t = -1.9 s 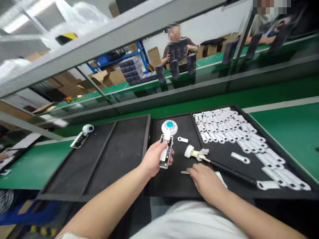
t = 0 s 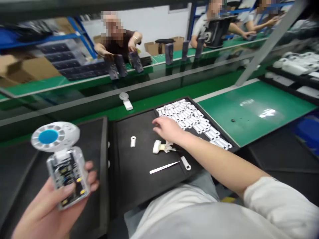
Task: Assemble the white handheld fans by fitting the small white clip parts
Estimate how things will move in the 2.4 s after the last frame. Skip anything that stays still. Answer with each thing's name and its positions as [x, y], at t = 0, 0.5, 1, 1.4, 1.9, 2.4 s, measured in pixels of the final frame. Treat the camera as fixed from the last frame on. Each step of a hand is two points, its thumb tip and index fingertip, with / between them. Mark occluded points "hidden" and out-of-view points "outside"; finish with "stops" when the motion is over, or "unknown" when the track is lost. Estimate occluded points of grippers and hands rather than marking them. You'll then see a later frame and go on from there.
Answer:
white handheld fan: hidden [120, 147] [169, 146] [164, 146] [137, 145] [143, 145]
hammer with white-wrapped head: [172, 149] [172, 149] [172, 149] [172, 149] [201, 139] [208, 157]
small white clip part: hidden [197, 140] [177, 161] [171, 160] [133, 157] [138, 161]
right hand: [156, 131]/[154, 125] [199, 141]/[197, 140] [177, 161]/[175, 153] [173, 158]/[171, 147] [196, 150]/[188, 149] [206, 168]/[195, 171]

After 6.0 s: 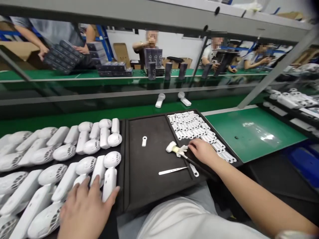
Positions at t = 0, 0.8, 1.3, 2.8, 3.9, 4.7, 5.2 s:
white handheld fan: [111, 174] [122, 176] [168, 155] [156, 144] [141, 129] [142, 109] [142, 109]
white handheld fan: [115, 133] [115, 133] [115, 133] [115, 133] [115, 133] [114, 132] [117, 145]
hammer with white-wrapped head: [187, 157] [187, 157] [187, 157] [216, 165] [188, 157] stops
small white clip part: hidden [192, 150] [186, 166] [160, 154] [142, 135] hidden hidden
small white clip part: hidden hidden hidden hidden hidden [191, 143] [187, 150]
left hand: [114, 188]/[99, 173] [116, 184]/[115, 178] [172, 167]/[172, 160] [165, 159]/[161, 150] [147, 133]/[145, 130] [118, 142]/[110, 133] [125, 158]/[109, 143]
right hand: [189, 144]/[189, 145] [197, 151]/[196, 149] [189, 162]/[185, 156] [196, 172]/[191, 181] [192, 142]/[190, 137] [194, 145]/[193, 144] unknown

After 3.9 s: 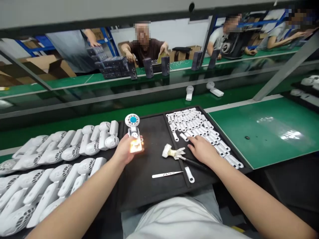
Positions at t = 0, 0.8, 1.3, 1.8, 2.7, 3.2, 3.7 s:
white handheld fan: [134, 133] [138, 111] stops
white handheld fan: [113, 134] [111, 136] [114, 148] [137, 160] [157, 154] [138, 152] [141, 154]
hammer with white-wrapped head: [185, 159] [185, 159] [185, 159] [185, 159] [185, 159] [180, 166] [172, 175]
small white clip part: hidden [190, 145] [182, 155] [169, 170] [161, 169] [144, 160] [147, 164]
left hand: [139, 138]/[138, 134] [114, 146]/[107, 137] [120, 161]/[106, 146] [138, 169]/[139, 164] [167, 178]/[160, 157] [150, 169]/[149, 158] [148, 172]/[150, 159]
right hand: [191, 145]/[189, 139] [193, 147]/[193, 145] unknown

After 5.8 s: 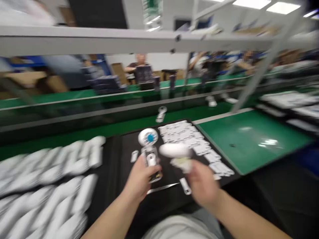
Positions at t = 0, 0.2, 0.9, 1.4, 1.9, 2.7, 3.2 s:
white handheld fan: [151, 153] [151, 156] [133, 151] [165, 121] stops
white handheld fan: [97, 150] [97, 150] [97, 150] [91, 152] [98, 159] [154, 168] [156, 169]
hammer with white-wrapped head: [182, 165] [169, 174] [176, 173] [172, 178] stops
small white clip part: [152, 161] [149, 172] [133, 159] hidden hidden hidden hidden
small white clip part: hidden hidden hidden hidden [179, 159] [159, 184] [159, 188]
left hand: [162, 168]/[159, 163] [158, 177]/[151, 163] [133, 148]/[135, 152] [98, 155]/[87, 153] [97, 165]/[95, 159] [156, 188]/[156, 174] [164, 202]/[159, 175]
right hand: [187, 176]/[177, 177] [181, 179]/[178, 186] [178, 177]/[181, 183] [172, 158]/[168, 153] [182, 162]/[182, 163] [162, 178]/[157, 184] [162, 180]/[157, 179]

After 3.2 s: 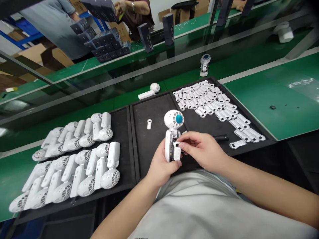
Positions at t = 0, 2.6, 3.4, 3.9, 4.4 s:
white handheld fan: [173, 135] [147, 131] [132, 100] stops
white handheld fan: [112, 165] [112, 165] [112, 165] [109, 157] [106, 151]
hammer with white-wrapped head: [207, 138] [185, 161] [190, 137] stops
small white clip part: [177, 151] [153, 143] hidden hidden hidden
small white clip part: hidden hidden [200, 112] [204, 118] [207, 128]
left hand: [184, 163]/[177, 139] [147, 142]/[155, 137] [122, 109]/[111, 101] unknown
right hand: [180, 145]/[175, 144] [191, 163]/[192, 168] [204, 117]/[203, 113] [206, 122]/[207, 119] [212, 128]/[209, 124]

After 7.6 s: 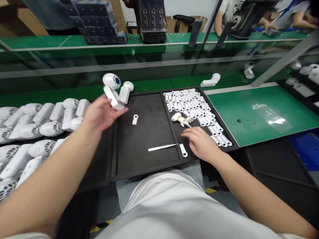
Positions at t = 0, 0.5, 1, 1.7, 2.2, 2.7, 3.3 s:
white handheld fan: [114, 91] [98, 89] [86, 88] [105, 87] stops
white handheld fan: [80, 114] [80, 114] [80, 114] [70, 116] [102, 119] [128, 131] [161, 134]
small white clip part: [183, 150] [185, 152] [184, 149] [181, 141] [185, 137] [180, 141] [168, 145]
left hand: [116, 102]/[112, 93] [121, 103]/[121, 105] [106, 97]/[97, 90] [76, 120]/[48, 102] [108, 127]/[99, 123] [131, 132]/[130, 131] [167, 153]/[157, 129]
right hand: [192, 140]/[182, 135] [189, 150]/[182, 151] [187, 148]/[183, 147] [183, 145]/[178, 134] [182, 136]/[180, 132] [179, 138]/[177, 134] [164, 148]/[170, 140]

